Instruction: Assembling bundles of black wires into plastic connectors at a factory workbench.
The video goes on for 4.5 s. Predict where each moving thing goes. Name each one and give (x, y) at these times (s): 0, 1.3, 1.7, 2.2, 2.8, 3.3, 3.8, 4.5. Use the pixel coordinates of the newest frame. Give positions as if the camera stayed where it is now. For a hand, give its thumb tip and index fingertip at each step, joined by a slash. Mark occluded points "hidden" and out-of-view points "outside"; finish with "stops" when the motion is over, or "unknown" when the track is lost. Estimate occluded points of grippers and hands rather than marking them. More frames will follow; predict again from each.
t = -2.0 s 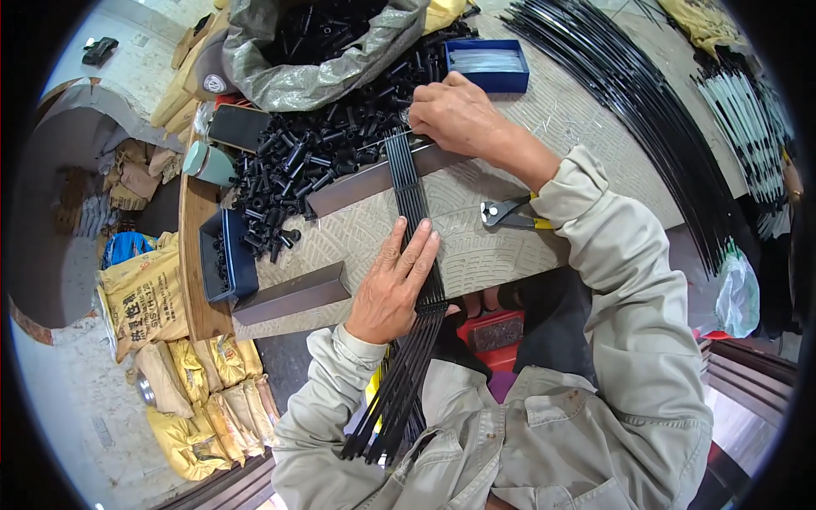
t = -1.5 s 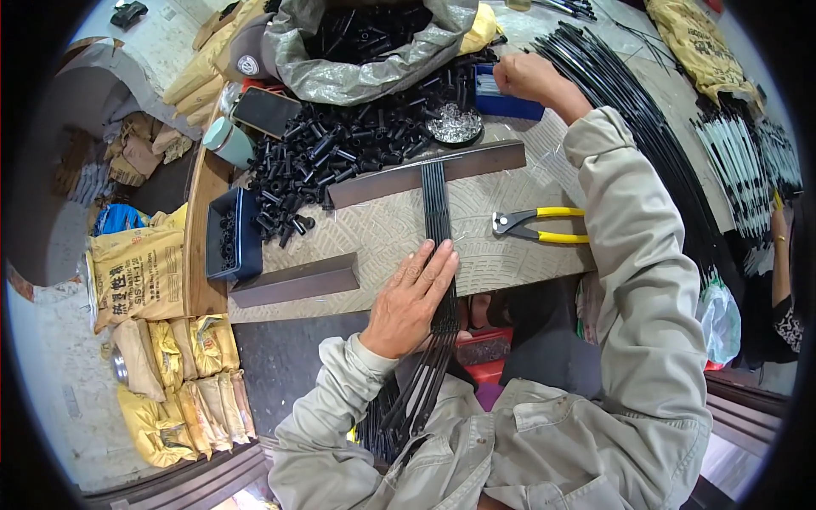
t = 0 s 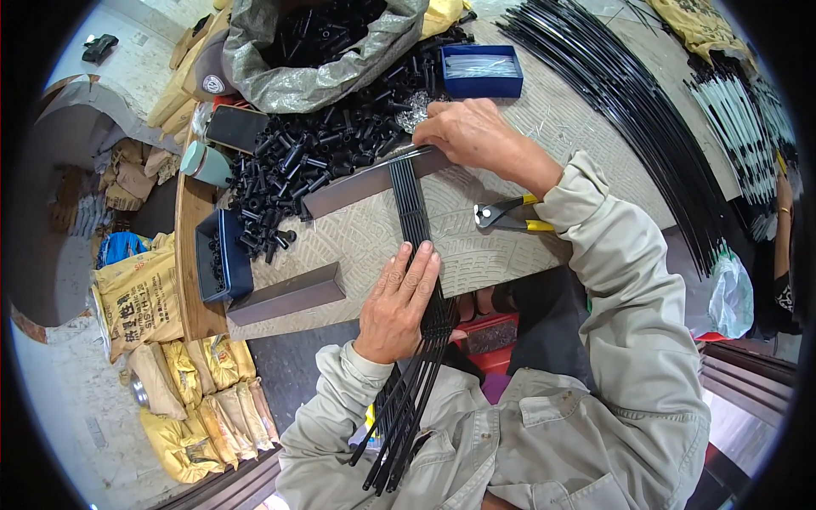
bundle of black rods: (432, 312) (435, 315) (435, 313) (440, 299) (443, 285) (439, 281) (421, 394) (418, 380)
thin silver wire: hidden hidden hidden (384, 136) (374, 138) (371, 141) (364, 169) (342, 286)
thin silver wire: (405, 156) (399, 155) (404, 156) (388, 142) (378, 143) (376, 148) (370, 175) (349, 290)
thin silver wire: hidden hidden hidden hidden hidden hidden (462, 381) (448, 339)
left hand: (462, 332)/(437, 257) (463, 332)/(436, 256) (464, 331)/(437, 256) (464, 305)/(442, 240) (453, 288)/(443, 236) (434, 280)/(443, 238) (444, 376)/(455, 327) (449, 359)/(460, 316)
right hand: (434, 138)/(426, 140) (418, 140)/(408, 135) (433, 138)/(435, 137) (472, 61)/(471, 55) (470, 77)/(470, 76) (494, 48)/(490, 50) (520, 365)/(502, 390) (506, 320)/(464, 352)

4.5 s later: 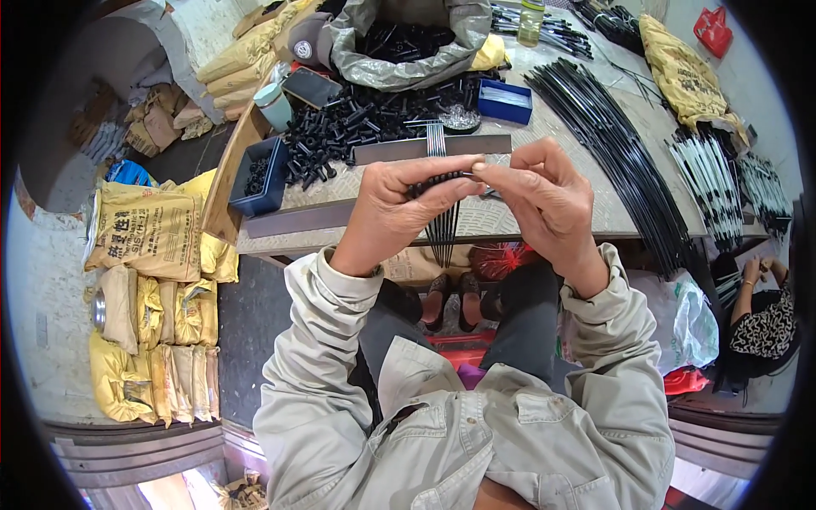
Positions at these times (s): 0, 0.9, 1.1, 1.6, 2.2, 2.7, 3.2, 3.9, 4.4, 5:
bundle of black rods: (441, 210) (433, 198) (433, 156) (554, 320) (415, 257) (435, 254) (470, 275) (440, 291) (469, 355) (460, 342)
thin silver wire: (425, 121) (412, 119) (421, 118) hidden hidden hidden hidden hidden hidden (453, 255)
thin silver wire: (427, 125) (414, 122) (423, 122) hidden hidden hidden hidden hidden hidden (456, 261)
thin silver wire: (469, 176) (415, 206) (402, 214) hidden hidden hidden hidden hidden hidden hidden
left hand: (468, 188)/(479, 160) (463, 232)/(468, 184) (466, 246)/(466, 188) (491, 277)/(493, 249) (394, 256)/(385, 226) (450, 327)/(452, 304) (442, 328)/(438, 327) (455, 297)/(468, 283) (483, 295)/(487, 281) (462, 270)/(476, 272)
right hand: (502, 186)/(483, 163) (485, 199)/(459, 175) (437, 226)/(424, 189) (654, 412)/(646, 413) (478, 354)/(468, 329) (448, 338)/(443, 334) (465, 304)/(458, 303) (456, 349)/(450, 344) (513, 297)/(487, 312) (372, 109)/(362, 106)

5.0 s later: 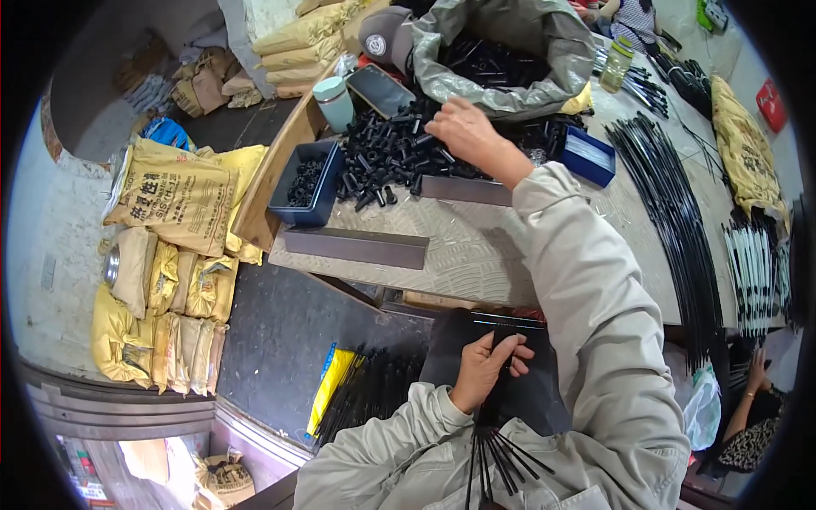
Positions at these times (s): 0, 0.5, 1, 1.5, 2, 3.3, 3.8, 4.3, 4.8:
bundle of black rods: (492, 408) (485, 413) (489, 424) (508, 438) (520, 438) (524, 439) (520, 440) stops
black flanged plastic sleeve: hidden hidden (521, 274) (560, 296) (549, 337) (545, 341) (540, 345) (537, 353) (521, 332)
black plastic tube connector: hidden hidden (556, 251) (594, 307) (578, 307) (560, 310) (560, 312) (554, 314) (577, 363)
thin silver wire: (505, 317) (496, 313) (506, 315) (534, 331) (547, 354) (566, 364) (551, 345) (547, 347) (536, 341)
thin silver wire: (506, 325) (498, 320) (507, 322) (534, 338) (548, 362) (566, 371) (551, 353) (547, 355) (535, 347)
left hand: (512, 338)/(523, 339) (503, 334)/(515, 337) (488, 329)/(502, 335) (520, 346)/(524, 348) (539, 374)/(534, 348) (542, 378)/(536, 349) (541, 366)/(534, 348) (537, 365)/(531, 342) (526, 362)/(518, 340)
right hand: (445, 133)/(434, 127) (395, 168)/(401, 169) (532, 265)/(526, 256) (579, 290)/(572, 283) (555, 320)/(548, 312) (535, 318)/(548, 325) (529, 321)/(556, 325) (529, 323)/(552, 325) (559, 342)/(547, 325)

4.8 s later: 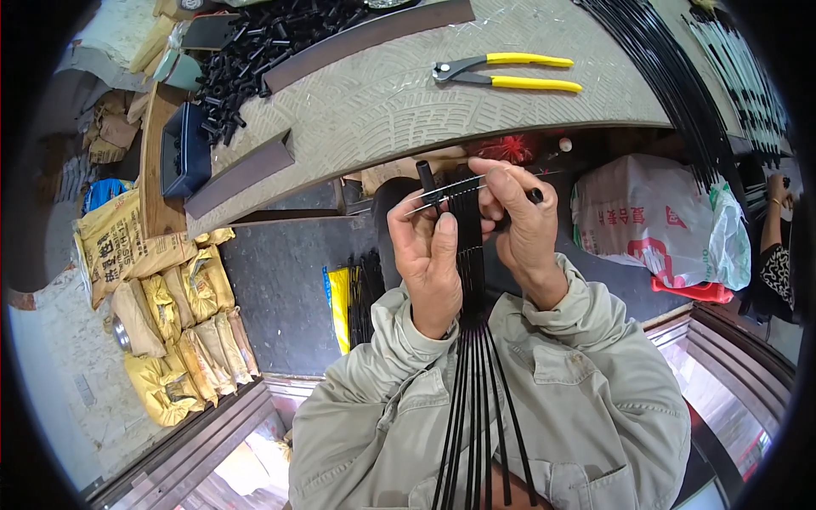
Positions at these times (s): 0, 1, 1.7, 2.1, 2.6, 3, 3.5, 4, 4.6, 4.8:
black flanged plastic sleeve: (427, 181) (406, 202) (403, 205) (451, 191) (449, 197) (448, 199) (436, 191) (429, 201) (389, 223) (388, 229)
black plastic tube connector: (530, 199) (477, 238) (472, 228) (475, 151) (438, 146) (435, 151) (421, 148) (419, 159) (363, 184) (360, 192)
thin silver wire: (455, 185) (438, 202) (435, 198) (483, 194) (481, 194) (477, 193) hidden hidden (421, 202) (422, 210)
thin silver wire: (458, 194) (440, 210) (441, 204) (487, 200) (485, 200) (481, 198) hidden hidden (427, 208) (429, 218)
left hand: (450, 217)/(431, 192) (415, 234)/(404, 209) (408, 233)/(406, 202) (443, 220)/(442, 185) (449, 217)/(445, 181) (449, 218)/(440, 178) (440, 208)/(431, 176) (428, 218)/(428, 191) (377, 235)/(393, 200) (375, 241)/(397, 204)
right hand: (488, 176)/(469, 159) (428, 238)/(430, 221) (431, 235)/(422, 226) (498, 105)/(463, 118) (428, 174)/(412, 134) (435, 168)/(401, 127) (419, 161)/(398, 121) (428, 196)/(446, 84) (418, 236)/(415, 230) (412, 246)/(407, 236)

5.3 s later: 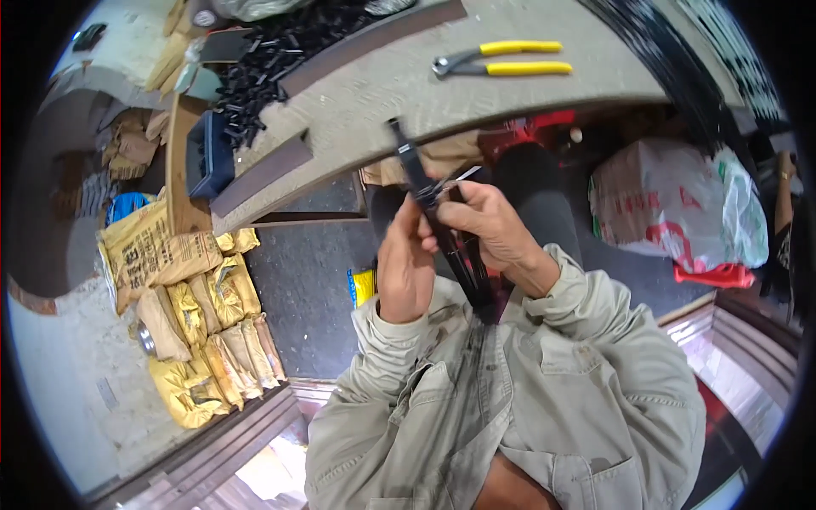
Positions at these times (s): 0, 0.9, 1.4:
bundle of black rods: (485, 312) (383, 249) (388, 259)
black flanged plastic sleeve: (427, 198) (363, 223) (365, 232)
black plastic tube connector: (409, 156) (330, 211) (325, 219)
left hand: (388, 227)/(416, 188) (366, 231)/(351, 213) (352, 243)/(342, 221)
right hand: (446, 204)/(432, 208) (388, 240)/(398, 225) (380, 244)/(385, 238)

